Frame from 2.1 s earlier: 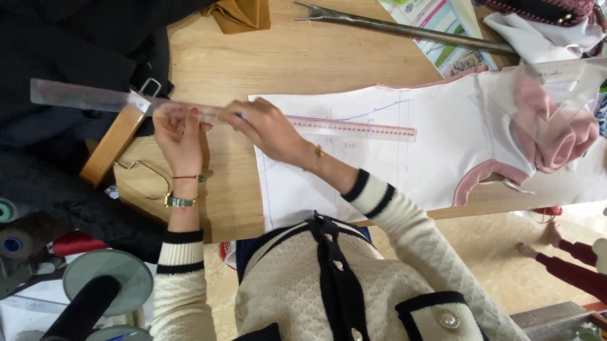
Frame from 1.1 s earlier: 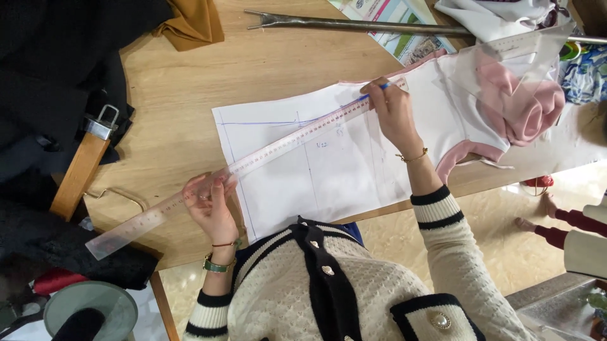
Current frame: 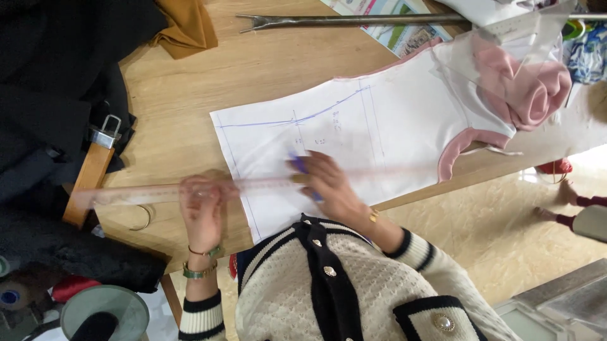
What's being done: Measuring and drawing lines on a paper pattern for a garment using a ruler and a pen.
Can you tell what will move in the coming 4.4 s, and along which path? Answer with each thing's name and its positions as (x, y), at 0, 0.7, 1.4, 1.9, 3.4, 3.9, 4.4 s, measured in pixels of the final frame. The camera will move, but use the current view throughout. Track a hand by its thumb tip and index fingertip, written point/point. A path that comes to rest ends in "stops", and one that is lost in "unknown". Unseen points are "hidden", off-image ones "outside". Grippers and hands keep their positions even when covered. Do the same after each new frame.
long clear pink ruler: (256, 184) (378, 197) (395, 192) (385, 188) (387, 197) (385, 186) (317, 150)
blue pen: (305, 176) (420, 208) (435, 201) (427, 200) (427, 211) (430, 200) (508, 144)
left hand: (216, 185)/(205, 176) (340, 164)/(346, 167) (361, 163)/(361, 164) (372, 173)/(370, 175) (361, 168)/(360, 169) (366, 170)/(369, 164) (265, 171)/(265, 161)
right hand: (299, 191)/(290, 180) (399, 213)/(410, 212) (415, 204)/(425, 205) (406, 204)/(416, 204) (403, 215)/(417, 215) (423, 212)/(416, 204) (511, 171)/(489, 147)

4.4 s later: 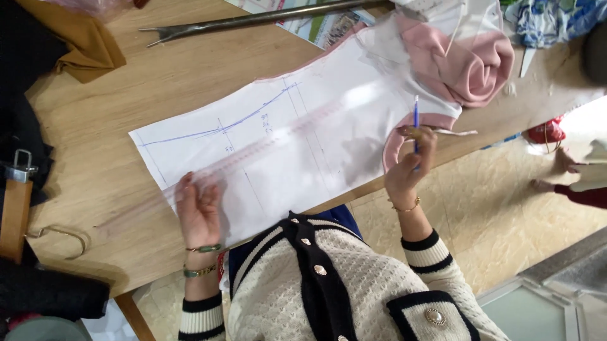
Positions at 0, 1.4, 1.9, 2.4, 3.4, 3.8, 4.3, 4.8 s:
long clear pink ruler: (247, 156) (210, 158) (214, 161) (212, 163) (197, 182) stops
blue pen: (416, 131) (390, 95) (392, 95) (384, 95) (300, 85) (299, 86) (299, 88) (284, 105)
left hand: (191, 185)/(191, 175) (179, 181)/(171, 176) (185, 184)/(173, 178) (181, 189)/(172, 182) (164, 200)/(155, 194) stops
right hand: (418, 160)/(402, 135) (397, 93)/(385, 94) (399, 93)/(388, 93) (391, 92)/(379, 93) (306, 83)/(299, 87) (305, 85)/(297, 87) (302, 87)/(296, 89) (288, 103)/(283, 107)

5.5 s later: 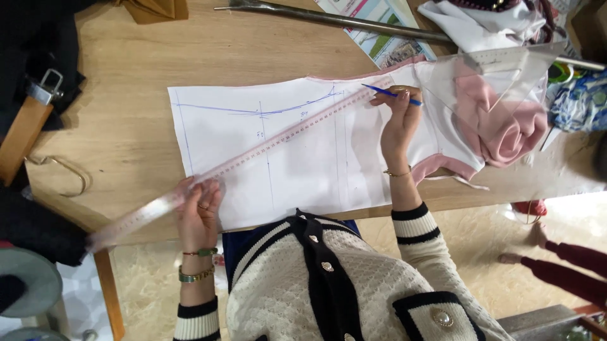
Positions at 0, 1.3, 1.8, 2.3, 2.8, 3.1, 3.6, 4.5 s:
long clear pink ruler: (242, 163) (264, 155) (264, 156) (264, 155) (263, 156) (261, 156) (265, 153) (221, 91)
blue pen: (391, 94) (344, 107) (355, 98) (351, 102) (352, 102) (345, 106) (370, 124) (480, 85)
left hand: (198, 185)/(193, 179) (273, 164)/(273, 155) (274, 165)/(273, 156) (274, 165)/(273, 156) (273, 165)/(273, 156) (273, 165)/(272, 156) (276, 156)/(258, 149) (246, 88)/(223, 77)
right hand: (408, 93)/(395, 93) (343, 103)/(342, 104) (355, 94)/(354, 95) (350, 97)/(349, 100) (352, 97)/(351, 100) (344, 102)/(343, 105) (371, 120)/(370, 121) (448, 98)/(468, 81)

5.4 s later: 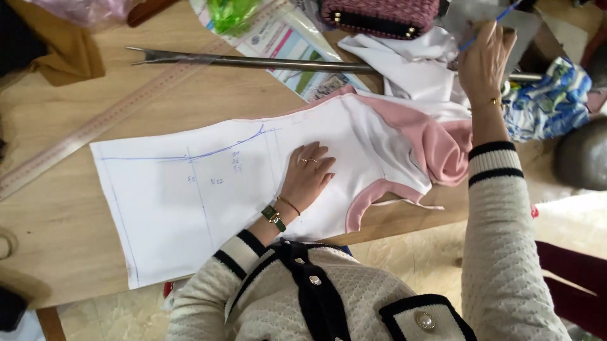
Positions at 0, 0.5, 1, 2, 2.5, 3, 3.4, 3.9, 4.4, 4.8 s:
long clear pink ruler: (119, 109) (119, 109) (119, 109) (119, 109) (119, 109) (119, 109) (119, 109) (119, 109) (136, 106) (141, 165)
blue pen: (488, 27) (414, 109) (418, 98) (401, 91) (350, 106) (354, 103) (348, 108) (337, 123) (341, 140) (366, 152)
clear triangular set square: (493, 28) (484, 40) stops
left hand: (332, 174)/(332, 162) (329, 111)/(331, 100) (332, 102)/(329, 101) (334, 111)/(330, 106) (334, 174)/(329, 155) (324, 151)/(317, 126) (221, 179)/(192, 155) (123, 205)/(75, 194) (131, 126)/(100, 118) (130, 179)/(120, 158)
right hand: (474, 53)/(475, 33) (387, 129)/(402, 116) (399, 102)/(402, 102) (379, 88)/(384, 95) (339, 109)/(339, 112) (343, 107)/(343, 106) (339, 113)/(336, 112) (323, 125)/(323, 124) (322, 138)/(325, 137) (345, 140)/(354, 141)

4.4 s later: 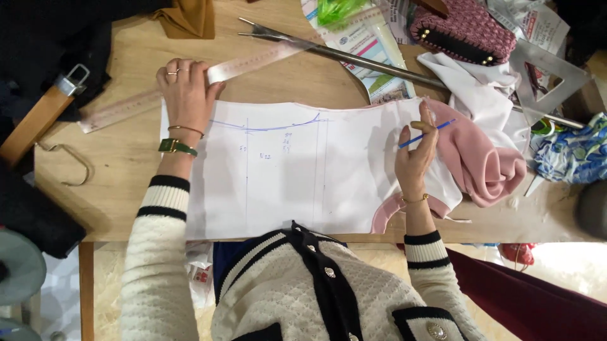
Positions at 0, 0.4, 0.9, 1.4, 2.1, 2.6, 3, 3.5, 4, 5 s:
long clear pink ruler: (232, 68) (227, 124) (238, 128) (239, 127) (239, 128) (253, 119) (263, 113) (87, 276) outside outside
blue pen: (426, 134) (444, 149) (397, 132) (393, 133) (411, 133) (336, 102) (331, 111) (261, 214) (276, 179) (241, 177)
left hand: (225, 85)/(207, 71) (221, 131)/(215, 111) (239, 139)/(233, 120) (257, 148)/(254, 129) (241, 154)/(227, 127) (161, 215)/(123, 202) (164, 244)/(129, 242) outside/(55, 306) (86, 327)/(95, 337) outside
right hand: (408, 128)/(410, 128) (425, 136)/(435, 137) (378, 130)/(383, 131) (375, 129)/(381, 129) (403, 119)/(439, 112) (312, 130)/(322, 106) (307, 128)/(321, 115) (260, 234)/(249, 207) (274, 178)/(261, 171) (235, 180)/(230, 175)

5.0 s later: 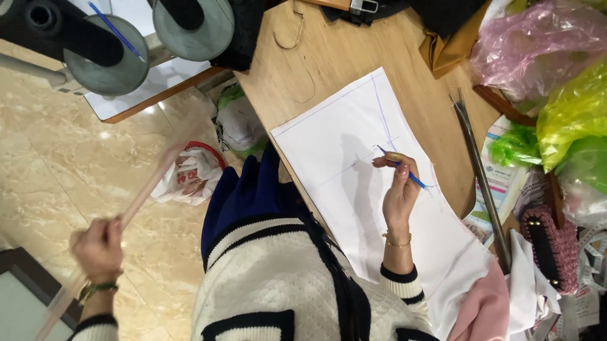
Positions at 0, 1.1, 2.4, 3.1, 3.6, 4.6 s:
long clear pink ruler: (128, 213) (231, 172) (229, 164) (235, 166) (233, 165) (250, 154)
blue pen: (402, 168) (415, 173) (364, 195) (336, 208) (332, 206) (329, 207)
left hand: (119, 218)/(118, 221) (246, 159)/(231, 169) (250, 149)/(260, 139) (249, 153)/(257, 141) (251, 151)/(258, 141) (265, 140)/(273, 129)
right hand: (406, 166)/(388, 158) (421, 173)/(406, 162) (368, 191)/(352, 194) (327, 201)/(323, 198) (323, 201)/(321, 197) (322, 203)/(316, 199)

